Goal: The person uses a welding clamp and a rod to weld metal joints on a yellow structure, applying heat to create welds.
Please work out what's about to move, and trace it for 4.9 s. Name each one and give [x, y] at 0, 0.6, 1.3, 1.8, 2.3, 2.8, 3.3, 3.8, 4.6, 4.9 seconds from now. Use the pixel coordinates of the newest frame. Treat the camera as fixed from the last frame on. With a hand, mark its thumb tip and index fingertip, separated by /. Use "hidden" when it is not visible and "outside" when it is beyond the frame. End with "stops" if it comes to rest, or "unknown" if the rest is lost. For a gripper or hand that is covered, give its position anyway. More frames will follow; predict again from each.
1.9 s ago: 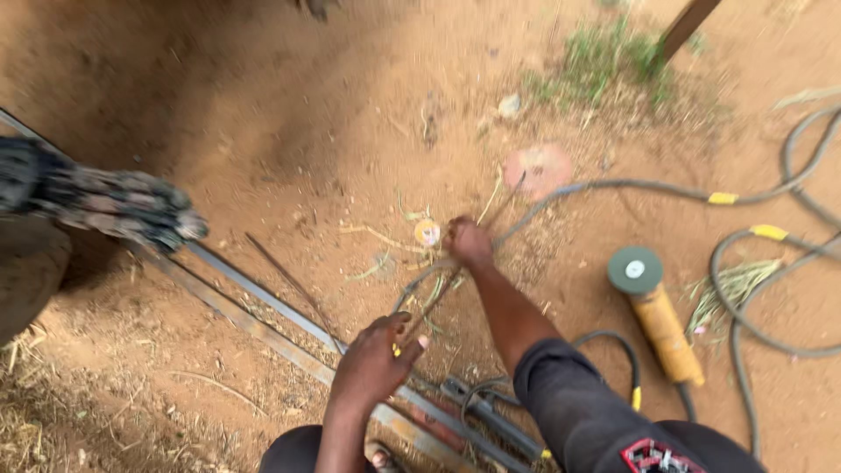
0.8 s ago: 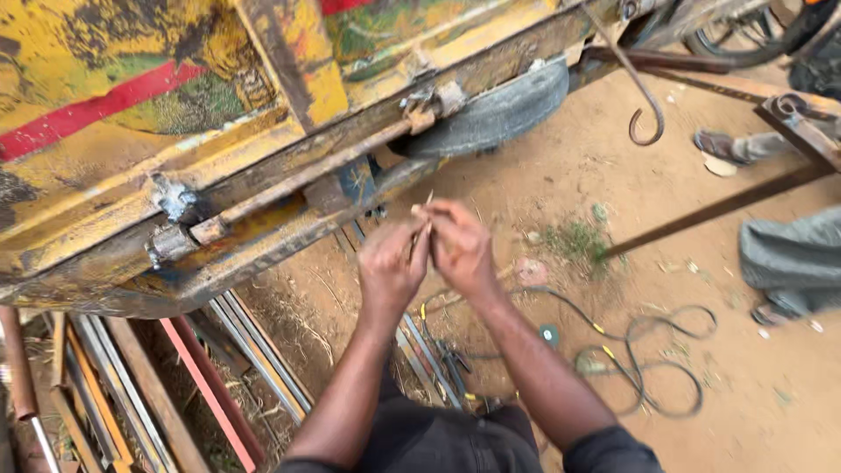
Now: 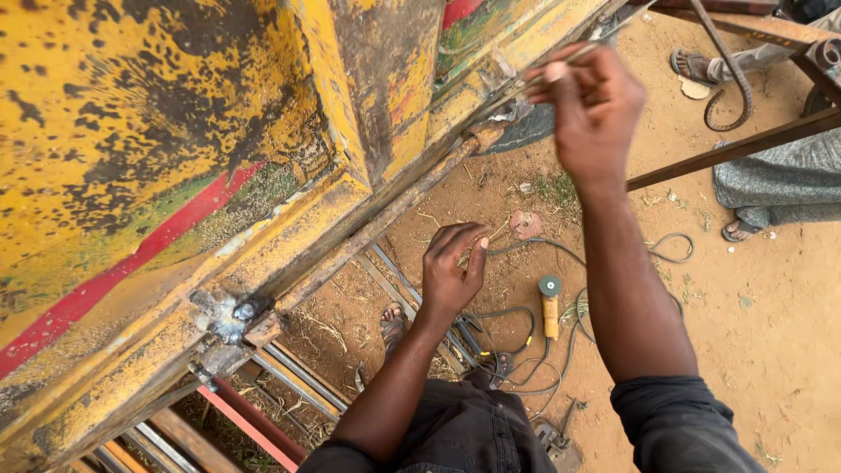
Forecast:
thin welding rod: [559, 66] [630, 153] [594, 225] [539, 188] [508, 170] [455, 164] [481, 161] [494, 145] [489, 145] [468, 142]
left hand: [483, 241]/[486, 227] [452, 293]/[457, 278] [383, 359]/[382, 351] [439, 273]/[444, 263] [497, 164]/[510, 162] [461, 178]/[472, 175] [483, 176]/[490, 167] [499, 160]/[507, 152] [493, 155]/[504, 151] [472, 148]/[483, 152]
right hand: [560, 57]/[555, 60] [621, 165]/[631, 160] [599, 231]/[605, 230] [542, 201]/[543, 208] [515, 199]/[515, 198] [459, 220]/[455, 212] [474, 216]/[468, 210] [491, 201]/[486, 196] [497, 198]/[493, 190] [512, 291]/[510, 278]

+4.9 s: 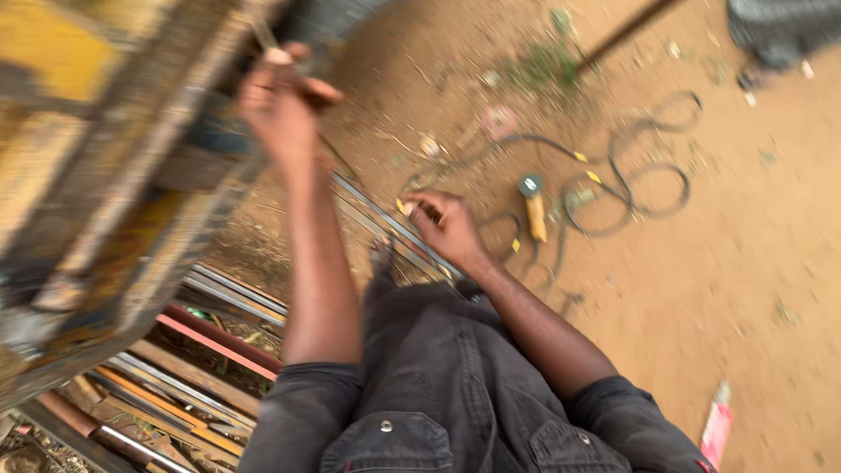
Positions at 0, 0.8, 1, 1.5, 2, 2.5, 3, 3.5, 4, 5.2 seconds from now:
thin welding rod: [269, 46] hidden hidden hidden hidden hidden hidden hidden [392, 160] [382, 53]
welding clamp (electrode holder) with electrode: [458, 232] [458, 232] [458, 232] [458, 232] [458, 232] [443, 195] [542, 151] [543, 159] [634, 3] [561, 7]
left hand: [277, 53]/[301, 55] [267, 100]/[284, 109] [336, 138]/[344, 146] [407, 175]/[410, 180] [397, 181]/[399, 183] [387, 146]/[388, 145] [306, 25]/[304, 4] [392, 159]/[398, 149] [393, 138]/[393, 126] [380, 35]/[370, 32]
right hand: [411, 212]/[410, 197] [515, 308]/[527, 311] [504, 338]/[502, 340] [439, 226]/[440, 212] [438, 192]/[445, 181] [450, 204]/[456, 199] [553, 177]/[556, 160] [546, 185]/[554, 156] [610, 90]/[596, 17] [536, 58]/[532, 14]

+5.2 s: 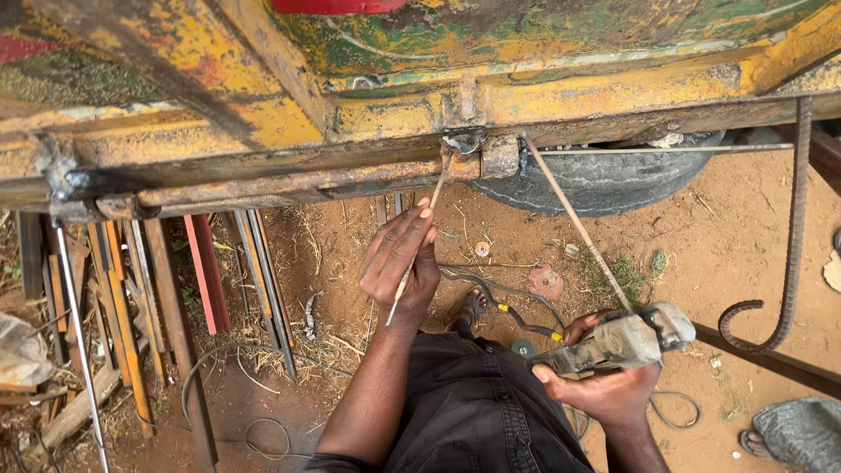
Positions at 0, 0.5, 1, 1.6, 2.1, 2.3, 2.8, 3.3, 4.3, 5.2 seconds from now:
thin welding rod: [418, 240] [391, 241] [412, 176] [404, 221] [419, 236] [419, 241] [426, 238] [419, 240] [413, 241] [412, 245]
welding clamp (electrode holder) with electrode: [615, 344] [605, 319] [628, 312] [635, 320] [622, 348] [612, 359] [585, 365] [560, 355] [544, 350] [541, 357]
left hand: [433, 225]/[428, 214] [417, 223]/[408, 206] [436, 145]/[439, 138] [446, 185]/[436, 181] [439, 220]/[429, 209] [443, 220]/[436, 210] [435, 219]/[436, 209] stops
right hand: [548, 365]/[587, 323] [535, 364]/[581, 323] [543, 360]/[592, 321] [550, 362]/[598, 321] [543, 374]/[585, 334] [535, 380]/[585, 334] [518, 380]/[574, 339] [498, 367]/[567, 308] [486, 368]/[553, 317] [482, 367]/[549, 314]

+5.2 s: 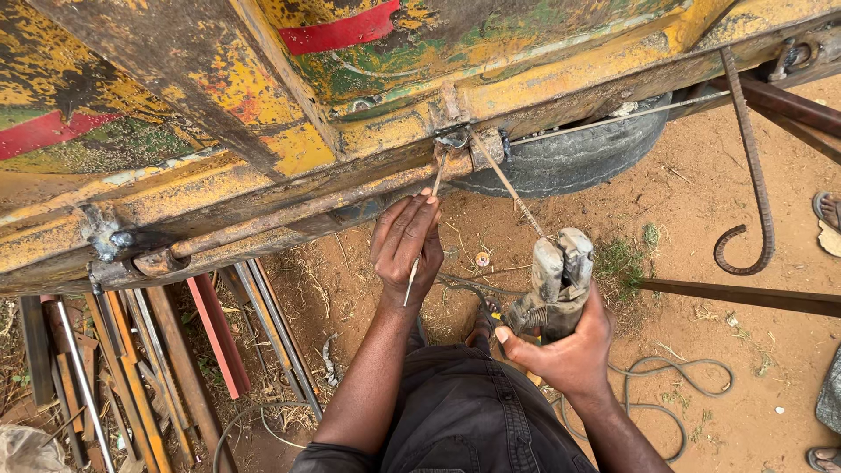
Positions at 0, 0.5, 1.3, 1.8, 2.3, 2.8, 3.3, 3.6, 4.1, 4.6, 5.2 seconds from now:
thin welding rod: [423, 233] [424, 230] [427, 228] [423, 229] [427, 227] [427, 226] [430, 227] [433, 225] [429, 226] [420, 214] [444, 155]
welding clamp (electrode holder) with electrode: [555, 289] [574, 281] [558, 283] [552, 264] [569, 251] [561, 250] [590, 250] [595, 247] [574, 235] [752, 363] outside
left hand: [438, 206]/[434, 199] [438, 205]/[435, 197] [436, 205]/[434, 195] [436, 206]/[433, 196] [436, 203]/[435, 195] [436, 204]/[436, 195] [438, 203]/[438, 193] [442, 200]/[441, 192] [440, 205]/[435, 198] [439, 188]/[425, 180] [448, 167]/[440, 150]
right hand: [505, 330]/[553, 272] [521, 318]/[562, 275] [505, 316]/[558, 271] [506, 305]/[553, 257] [520, 300]/[564, 248] [510, 298]/[556, 249] [532, 299]/[580, 240] [534, 296]/[580, 237] [536, 293]/[573, 233] [649, 393]/[722, 339] [798, 354]/outside

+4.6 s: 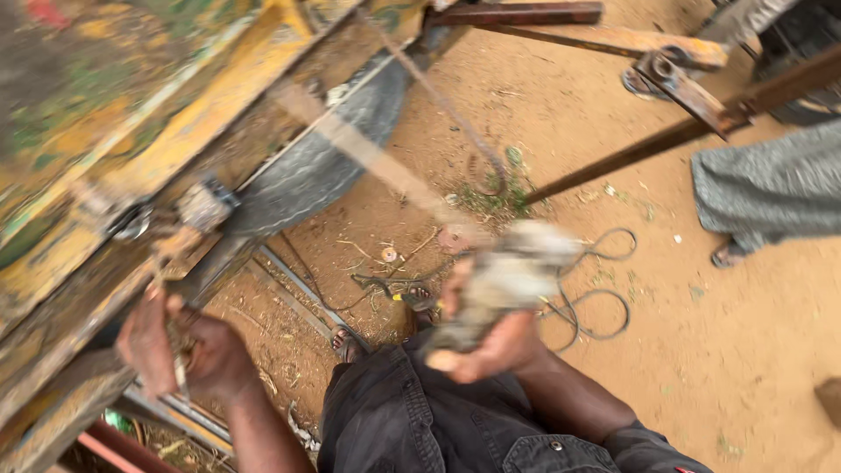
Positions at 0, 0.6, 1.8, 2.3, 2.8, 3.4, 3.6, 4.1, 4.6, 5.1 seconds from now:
thin welding rod: [171, 331] [148, 265] [150, 330] [149, 325] [159, 312] [158, 312] [155, 314] [137, 355] [144, 355] [113, 362]
welding clamp (electrode holder) with electrode: [502, 286] [662, 199] [669, 181] [665, 167] [669, 168] [670, 168] [669, 171] [665, 198] [391, 294] [267, 324]
left hand: [169, 296]/[157, 294] [160, 273]/[142, 261] [146, 299]/[139, 293] [147, 295]/[137, 287] [159, 289]/[148, 281] [155, 287]/[148, 276] [154, 288]/[146, 279] [134, 319]/[96, 332] [129, 324]/[121, 322] [106, 337]/[87, 332]
right hand: [440, 371]/[468, 282] [620, 198]/[675, 195] [666, 165]/[663, 170] [620, 160]/[678, 154] [624, 159]/[659, 161] [625, 156]/[662, 163] [623, 164]/[665, 161] [604, 198]/[678, 189] [380, 366]/[386, 276] [256, 396]/[268, 315]

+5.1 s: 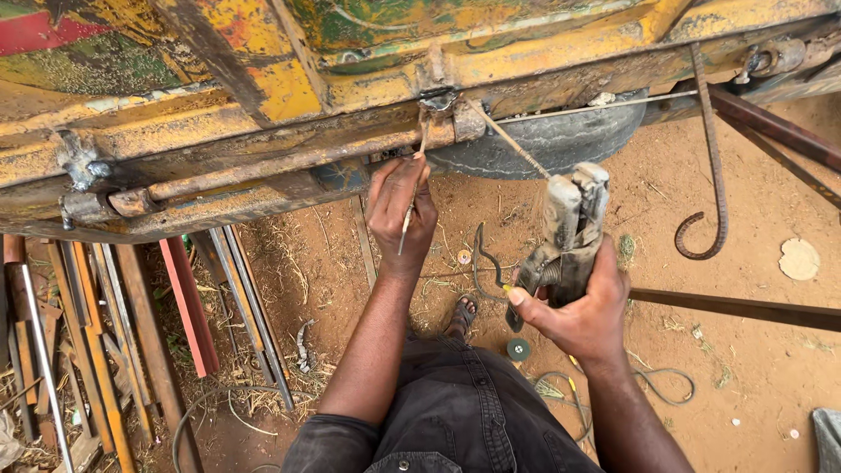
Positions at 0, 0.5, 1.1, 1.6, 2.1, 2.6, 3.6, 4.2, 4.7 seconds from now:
welding clamp (electrode holder) with electrode: [568, 243] [538, 235] [543, 226] [541, 225] [545, 219] [542, 215] [545, 214] [554, 219] [533, 220]
right hand: [515, 288]/[564, 238] [490, 282]/[544, 236] [495, 270]/[546, 236] [493, 271]/[545, 235] [492, 267]/[547, 226] [492, 265]/[545, 226] [496, 262]/[545, 226] [494, 263]/[550, 224] [483, 266]/[534, 229]

